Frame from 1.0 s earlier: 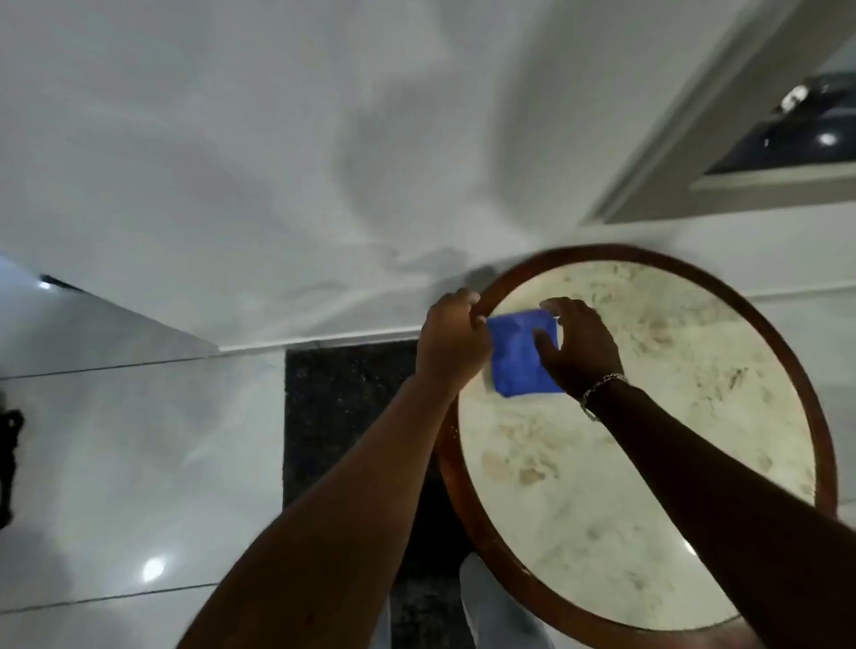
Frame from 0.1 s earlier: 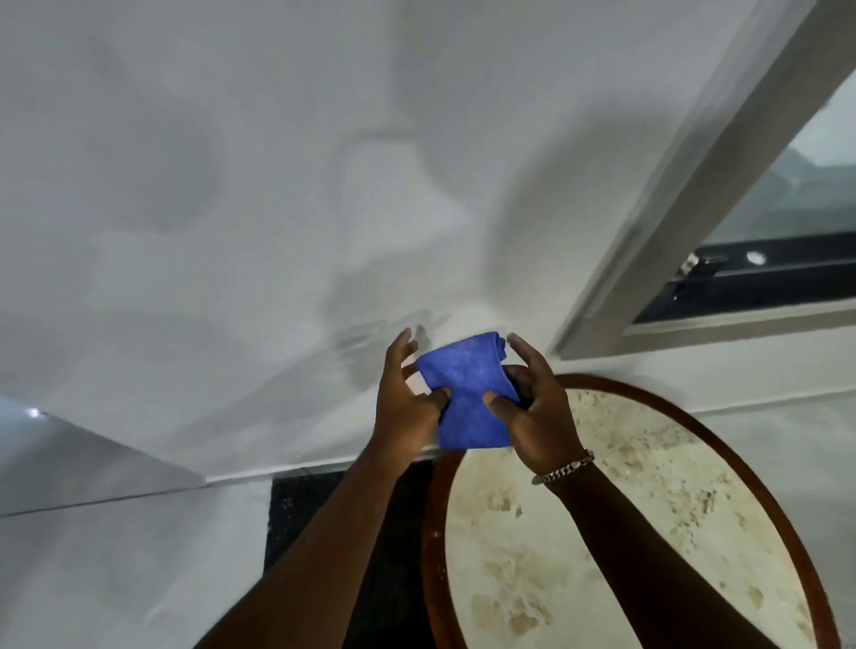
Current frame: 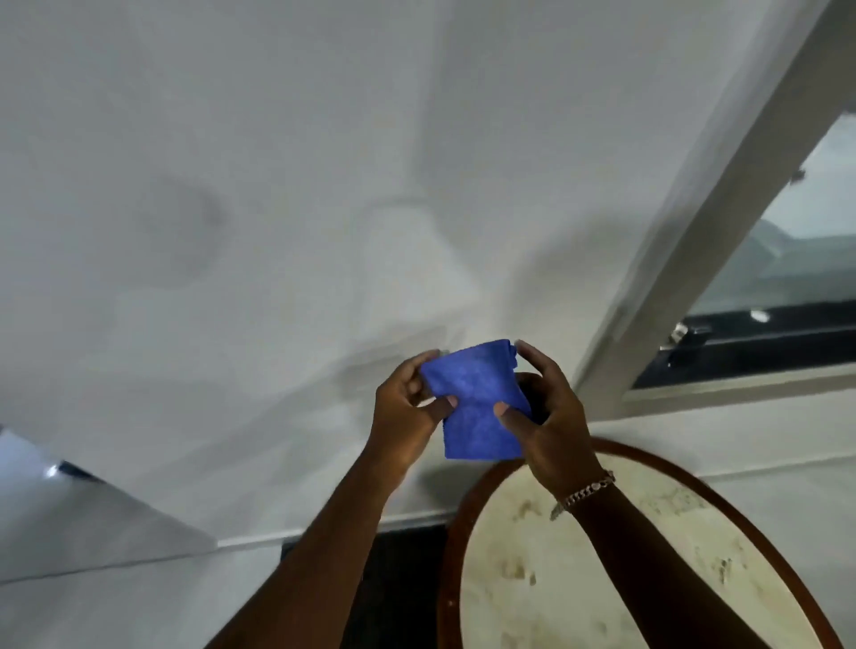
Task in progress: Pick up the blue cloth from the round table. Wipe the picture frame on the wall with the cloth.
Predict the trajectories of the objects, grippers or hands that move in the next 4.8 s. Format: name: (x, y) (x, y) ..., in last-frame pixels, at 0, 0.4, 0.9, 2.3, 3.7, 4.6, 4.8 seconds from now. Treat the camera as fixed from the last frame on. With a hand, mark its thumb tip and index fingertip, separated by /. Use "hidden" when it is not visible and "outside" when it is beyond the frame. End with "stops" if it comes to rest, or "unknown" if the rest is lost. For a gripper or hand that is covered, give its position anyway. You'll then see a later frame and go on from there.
folded blue cloth: (477, 399) outside outside outside outside hidden hidden
left hand: (450, 401)/(439, 357) outside unknown
right hand: (502, 409)/(512, 347) outside outside unknown

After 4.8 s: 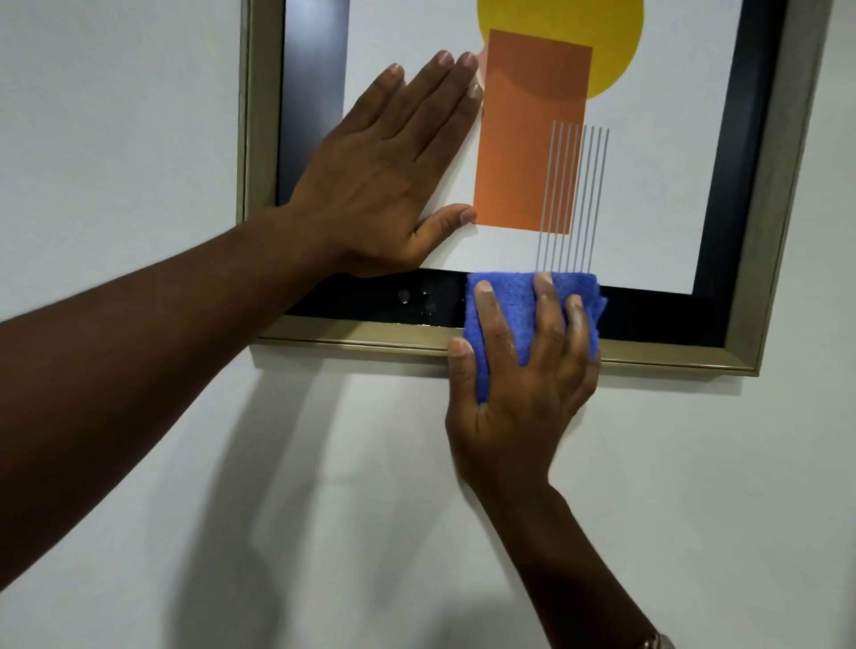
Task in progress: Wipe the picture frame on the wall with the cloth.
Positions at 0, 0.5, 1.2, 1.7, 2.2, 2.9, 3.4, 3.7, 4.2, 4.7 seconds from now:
folded blue cloth: (532, 332) (522, 333) (464, 340) (489, 339) (415, 339) (485, 352) (606, 363) (477, 349) (508, 346) (565, 355)
left hand: (474, 204)/(471, 72) (470, 202)/(466, 74) (446, 212)/(452, 86) (440, 206)/(453, 83) (439, 195)/(450, 83) (447, 199)/(450, 81) (451, 204)/(450, 83) (452, 200)/(451, 84) (453, 213)/(442, 104) (532, 340)/(517, 283)
right hand: (478, 344)/(503, 294) (453, 345)/(470, 295) (390, 354)/(419, 300) (437, 353)/(461, 310) (336, 327)/(358, 303) (412, 333)/(426, 313) (554, 338)/(560, 327) (399, 335)/(405, 318) (466, 375)/(462, 308) (554, 375)/(618, 289)

